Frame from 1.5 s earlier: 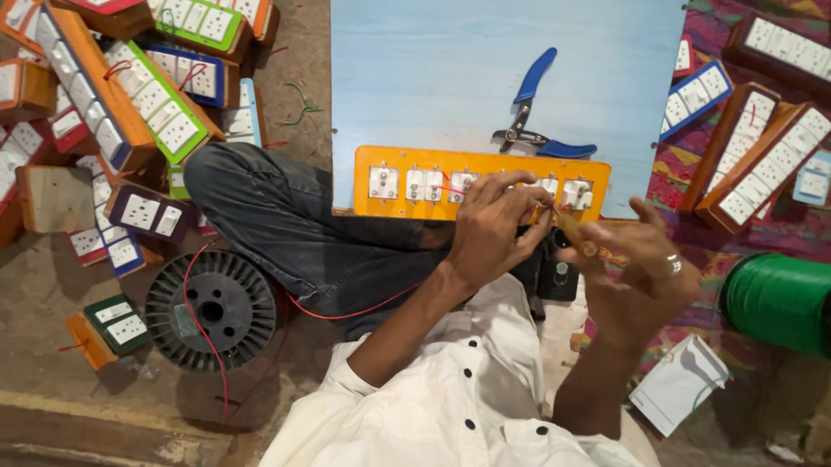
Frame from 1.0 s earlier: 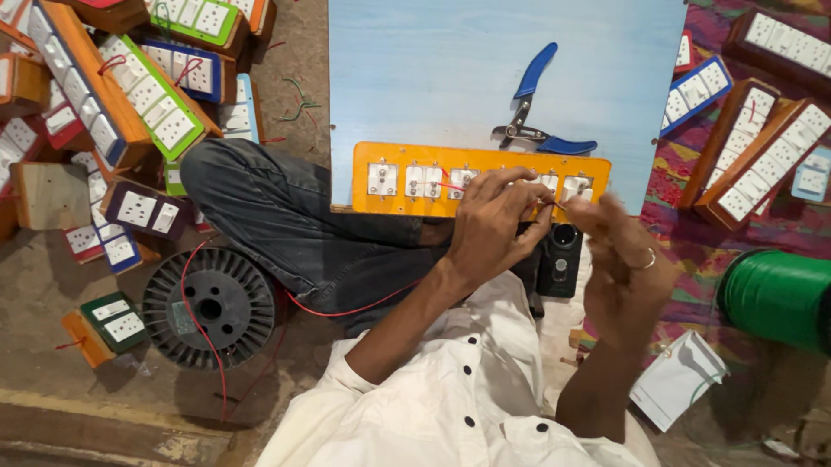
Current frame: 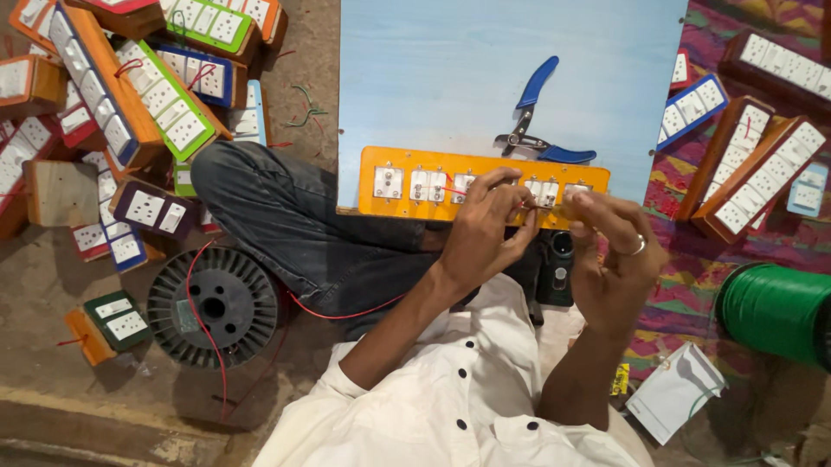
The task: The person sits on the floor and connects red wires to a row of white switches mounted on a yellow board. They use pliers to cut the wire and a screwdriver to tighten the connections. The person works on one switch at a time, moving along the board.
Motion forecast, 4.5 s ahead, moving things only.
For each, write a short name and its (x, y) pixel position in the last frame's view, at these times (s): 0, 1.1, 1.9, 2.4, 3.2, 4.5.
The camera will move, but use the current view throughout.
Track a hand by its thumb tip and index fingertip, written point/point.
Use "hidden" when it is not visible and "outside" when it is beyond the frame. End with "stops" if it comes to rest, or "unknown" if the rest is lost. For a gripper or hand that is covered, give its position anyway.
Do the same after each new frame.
yellow-handled screwdriver: (566, 213) (578, 224) (560, 219) (562, 217) (572, 206) (601, 176)
left hand: (532, 213)/(527, 197) (524, 250)/(511, 232) (510, 236)/(526, 200) (507, 229)/(527, 196) (539, 210)/(529, 198) (539, 206)/(529, 186)
right hand: (568, 223)/(583, 205) (599, 240)/(596, 224) (578, 239)/(572, 227) (585, 241)/(580, 220) (580, 219)/(603, 212) (620, 177)/(643, 153)

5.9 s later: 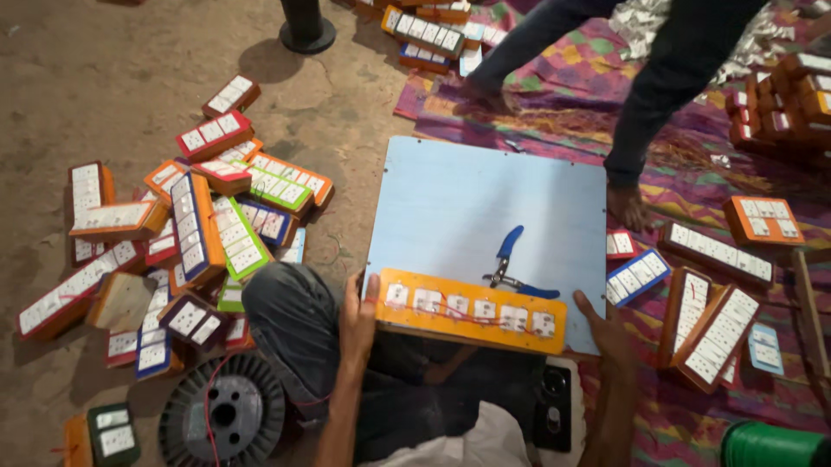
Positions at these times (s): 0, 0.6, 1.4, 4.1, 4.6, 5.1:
light blue work table: (491, 237) (509, 216) (501, 229) (480, 236) (498, 235) (496, 235)
yellow switch board: (470, 310) (465, 311) (463, 303) (451, 310) (465, 309) (467, 310)
left hand: (372, 279)/(370, 272) (323, 262)/(335, 245) (359, 269)/(363, 256) (340, 234)/(340, 233) unknown
right hand: (579, 295)/(585, 295) (619, 303)/(616, 303) (590, 296)/(589, 294) (599, 298)/(604, 297) (611, 303)/(609, 308) (618, 302)/(627, 312)

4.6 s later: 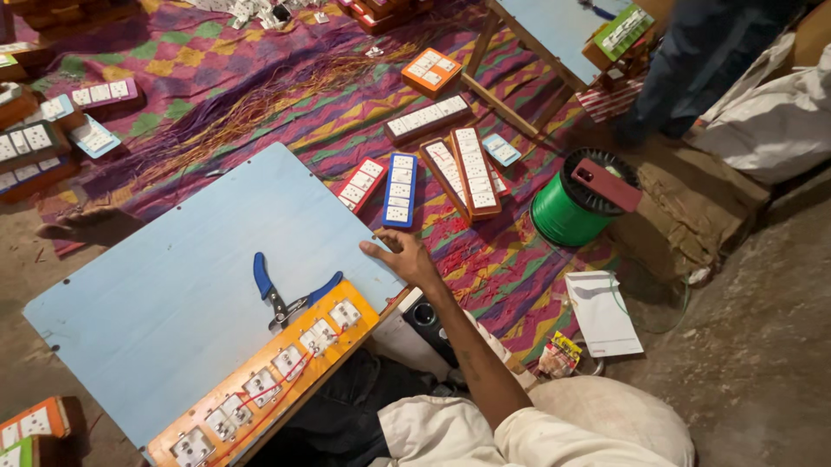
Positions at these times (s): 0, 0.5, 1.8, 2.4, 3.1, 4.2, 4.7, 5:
blue-handled pliers: (280, 307) (280, 307) (312, 244) (359, 400) (332, 419) (355, 337) (348, 367) (348, 363)
light blue work table: (221, 301) (220, 302) (228, 321) stops
yellow switch board: (269, 377) (271, 376) (276, 400) stops
red wire: (240, 437) (240, 437) outside outside outside (287, 403) outside outside
right hand: (362, 246)/(370, 243) (364, 243)/(382, 235) (322, 292)/(294, 222) (356, 419)/(353, 402) (328, 446)/(325, 420) (352, 358)/(354, 323) (352, 392)/(338, 337) (366, 389)/(340, 334)

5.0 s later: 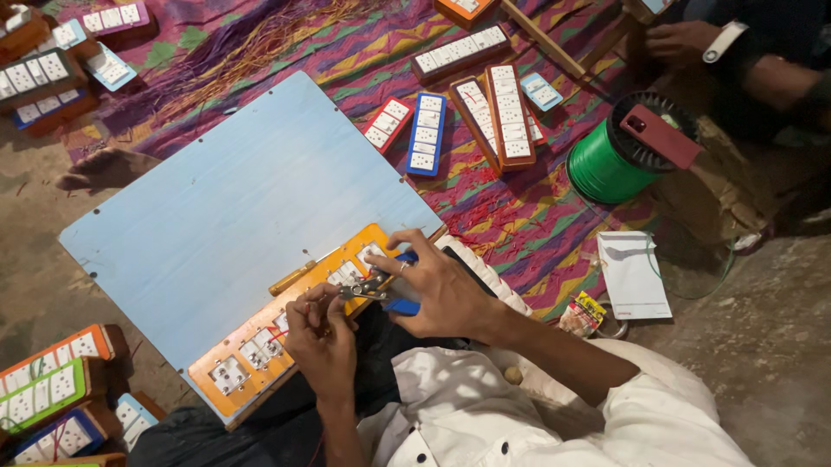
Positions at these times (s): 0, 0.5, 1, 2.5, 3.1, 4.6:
yellow-handled screwdriver: (300, 272) (300, 272) (300, 272) (324, 305) (322, 322) (375, 285)
blue-handled pliers: (375, 288) (396, 280) (306, 243) (258, 274) stops
red wire: (318, 441) (302, 451) outside outside outside outside
left hand: (339, 298)/(330, 300) (369, 281)/(349, 291) (321, 339)/(303, 355) (306, 333)/(294, 333) (308, 339)/(298, 338) (306, 328)/(283, 330)
right hand: (391, 314)/(368, 257) (400, 296)/(382, 256) (313, 271)/(303, 221) (329, 308)/(312, 296) (306, 360)/(297, 350) (356, 299)/(351, 277)

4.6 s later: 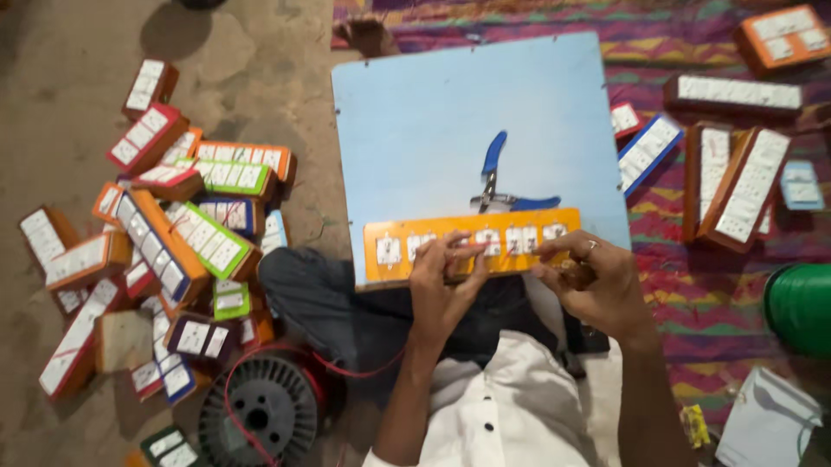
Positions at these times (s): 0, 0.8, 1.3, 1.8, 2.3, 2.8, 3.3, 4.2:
yellow-handled screwdriver: (552, 265) (519, 273) (524, 252) (517, 238) (501, 244) (507, 249) (493, 246) (483, 244)
red wire: (367, 374) (370, 364) (367, 365) (369, 362) (367, 366) (370, 360) (364, 358) (347, 361)
left hand: (481, 258)/(469, 248) (471, 260)/(470, 251) (473, 260)/(474, 245) (474, 254)/(478, 242) (482, 252)/(480, 244) (468, 253)/(468, 250) (462, 253)/(466, 241) (460, 253)/(442, 241)
right hand: (540, 263)/(548, 244) (501, 263)/(504, 252) (488, 258)/(505, 229) (515, 234)/(534, 212) (507, 241)/(500, 233) (496, 253)/(491, 238) (505, 254)/(489, 230) (497, 229)/(496, 216)

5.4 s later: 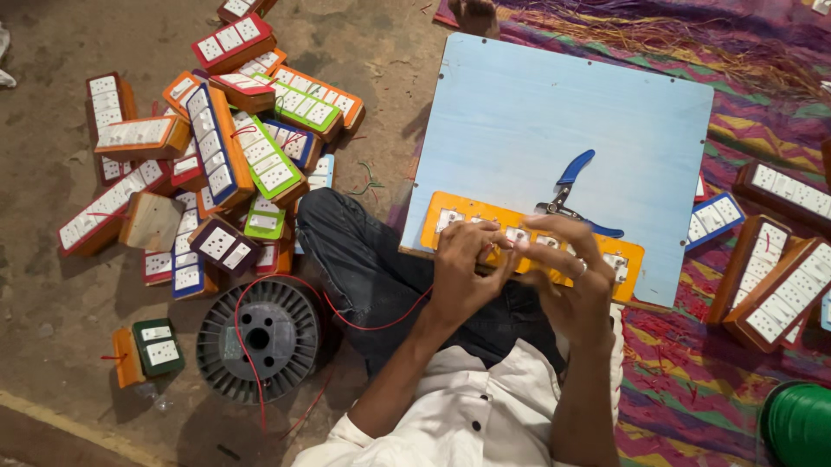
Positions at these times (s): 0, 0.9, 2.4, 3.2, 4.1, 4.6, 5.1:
yellow-handled screwdriver: (539, 257) (535, 250) (543, 251) (542, 253) (589, 230) (535, 204) (535, 204)
blue-handled pliers: (561, 202) (561, 202) (561, 202) (561, 202) (561, 202) (562, 205) (686, 171)
red wire: (383, 327) (377, 338) (375, 273) (374, 274) (372, 269) (370, 287) (372, 307)
right hand: (529, 259)/(528, 246) (538, 242)/(532, 237) (543, 241)/(549, 230) (542, 245)/(541, 227) (578, 224)/(615, 218) (559, 198)/(563, 157) (673, 195)/(675, 174)

